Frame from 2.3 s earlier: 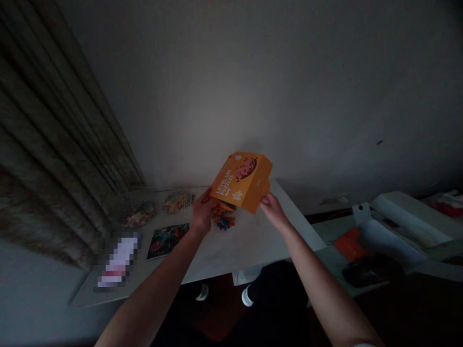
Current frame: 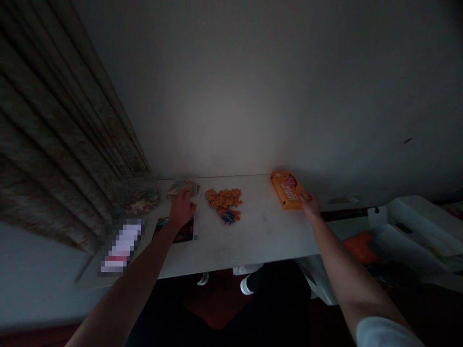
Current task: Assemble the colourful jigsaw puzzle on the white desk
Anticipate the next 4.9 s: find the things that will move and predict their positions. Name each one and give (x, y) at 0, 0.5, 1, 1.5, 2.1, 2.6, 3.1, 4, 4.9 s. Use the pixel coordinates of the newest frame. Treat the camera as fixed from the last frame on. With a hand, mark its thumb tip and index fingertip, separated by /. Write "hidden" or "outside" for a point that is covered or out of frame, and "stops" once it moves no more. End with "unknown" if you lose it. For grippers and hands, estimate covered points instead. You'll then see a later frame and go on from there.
blue jigsaw piece: (229, 217) (229, 217) (229, 217) (230, 218) (259, 212) (263, 211) stops
left hand: (191, 204)/(194, 194) (179, 195)/(183, 187) (224, 212)/(220, 195) (224, 205)/(222, 196) (214, 200)/(213, 194) (214, 214)/(219, 198) (219, 210)/(223, 200) (223, 195)/(221, 195) (216, 192)/(212, 188)
right hand: (299, 192)/(302, 195) (292, 195)/(302, 193) (238, 204)/(242, 198) (226, 223)/(227, 213) (258, 214)/(256, 207) (220, 200)/(226, 191) (221, 207)/(225, 197) (227, 203)/(227, 194) (233, 194)/(238, 193)

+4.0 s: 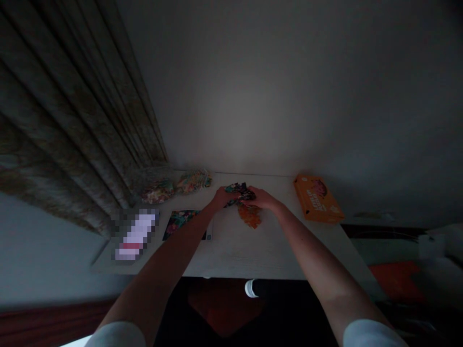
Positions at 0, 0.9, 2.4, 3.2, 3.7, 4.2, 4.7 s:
pile of loose jigsaw pieces: (240, 196) (244, 202) (244, 203) (247, 213) (248, 213) (247, 209) (247, 207)
left hand: (241, 195)/(238, 193) (233, 190)/(229, 185) (236, 213)/(238, 205) (252, 239)/(253, 220) (255, 243)/(253, 228) (250, 231)/(254, 230) (253, 229)/(257, 223)
right hand: (244, 203)/(244, 193) (251, 194)/(256, 193) (234, 222)/(240, 204) (248, 250)/(250, 221) (257, 246)/(252, 228) (263, 239)/(254, 223) (264, 229)/(256, 222)

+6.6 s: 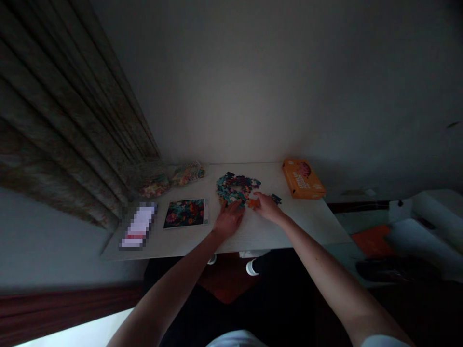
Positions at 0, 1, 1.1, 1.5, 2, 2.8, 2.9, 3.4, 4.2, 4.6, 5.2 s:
smaller clear bag of puzzle pieces: (187, 175) (187, 175) (187, 175) (184, 175) (173, 169) (171, 165) stops
pile of loose jigsaw pieces: (237, 189) (238, 187) (240, 184) (240, 184) (240, 184) (237, 187) (238, 187) (239, 186) (229, 182) (231, 183) (224, 181)
blue jigsaw piece: (276, 200) (276, 200) (276, 200) (276, 200) (276, 200) (274, 196) (274, 196) (260, 197) hidden hidden hidden
left hand: (241, 215)/(245, 210) (161, 172)/(158, 162) (155, 175)/(154, 164) (151, 175)/(154, 174) (147, 174)/(150, 177) (241, 205)/(239, 191) (245, 204)/(243, 191) (237, 199)/(236, 187) (232, 190)/(227, 179) (227, 179)/(226, 173) (220, 188)/(220, 180)
right hand: (255, 208)/(252, 194) (213, 188)/(222, 178) (189, 172)/(210, 166) (193, 166)/(195, 166) (172, 154)/(169, 156) (262, 185)/(258, 183) (266, 193)/(265, 187) (255, 199)/(256, 191) (234, 184)/(233, 179) (233, 191)/(236, 183) (222, 191)/(224, 180)

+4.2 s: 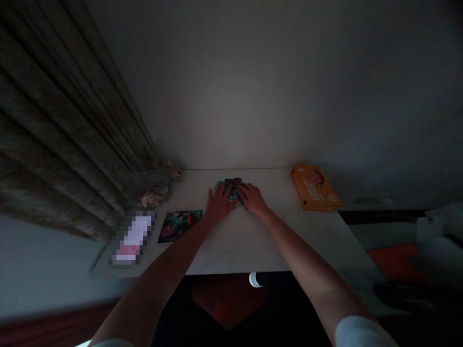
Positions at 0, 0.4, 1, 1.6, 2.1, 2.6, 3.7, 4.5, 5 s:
colourful reference picture card: (183, 226) (183, 226) (183, 226) (174, 221) stops
dark multicoloured jigsaw piece: hidden hidden hidden hidden hidden hidden hidden (219, 202) (225, 220)
left hand: (236, 199)/(231, 186) (231, 186)/(230, 179) (223, 196)/(223, 187) (197, 209)/(191, 198) (222, 196)/(218, 184) (220, 186)/(222, 182) (223, 175)/(219, 169) (221, 205)/(220, 196) (224, 225)/(223, 217)
right hand: (239, 192)/(237, 186) (237, 200)/(241, 190) (225, 200)/(227, 188) (218, 197)/(222, 184) (231, 204)/(230, 195) (248, 180)/(247, 178) (235, 180)/(236, 173) (248, 189)/(247, 186) (227, 177)/(228, 174)

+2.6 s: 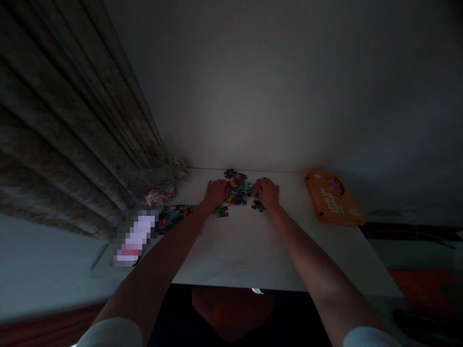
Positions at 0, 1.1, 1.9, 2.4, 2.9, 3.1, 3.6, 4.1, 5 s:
dark multicoloured jigsaw piece: hidden hidden (226, 205) (231, 225) (232, 225) (232, 226) stops
dark blue jigsaw piece: hidden hidden (232, 173) (232, 173) (231, 174) (232, 174) (256, 212) (260, 225) (245, 231)
left hand: (228, 187)/(229, 183) (231, 176)/(227, 169) (228, 209)/(228, 199) (230, 231)/(230, 222) (228, 231)/(233, 221) (226, 234)/(233, 220) (227, 232)/(233, 225) (229, 235)/(231, 231) (228, 237)/(235, 232)
right hand: (258, 184)/(257, 181) (244, 182)/(244, 174) (258, 193)/(256, 190) (236, 179)/(236, 176) (230, 177)/(231, 169) (232, 177)/(230, 173) (255, 213)/(256, 207) (261, 221)/(263, 215) (246, 229)/(242, 222)

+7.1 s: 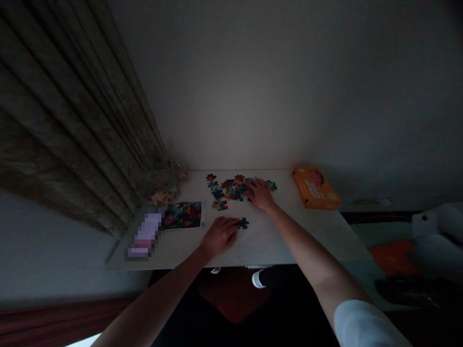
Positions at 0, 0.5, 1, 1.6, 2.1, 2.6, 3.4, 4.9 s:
left hand: (234, 234)/(241, 229) (232, 229)/(238, 226) (231, 230)/(238, 226) (231, 226)/(235, 222) (243, 201)/(245, 193) (255, 190)/(252, 185) (244, 188)/(248, 184) (238, 176)/(236, 170)
right hand: (247, 191)/(247, 183) (238, 185)/(239, 180) (238, 183)/(239, 180) (268, 203)/(268, 201) (261, 207)/(262, 204) stops

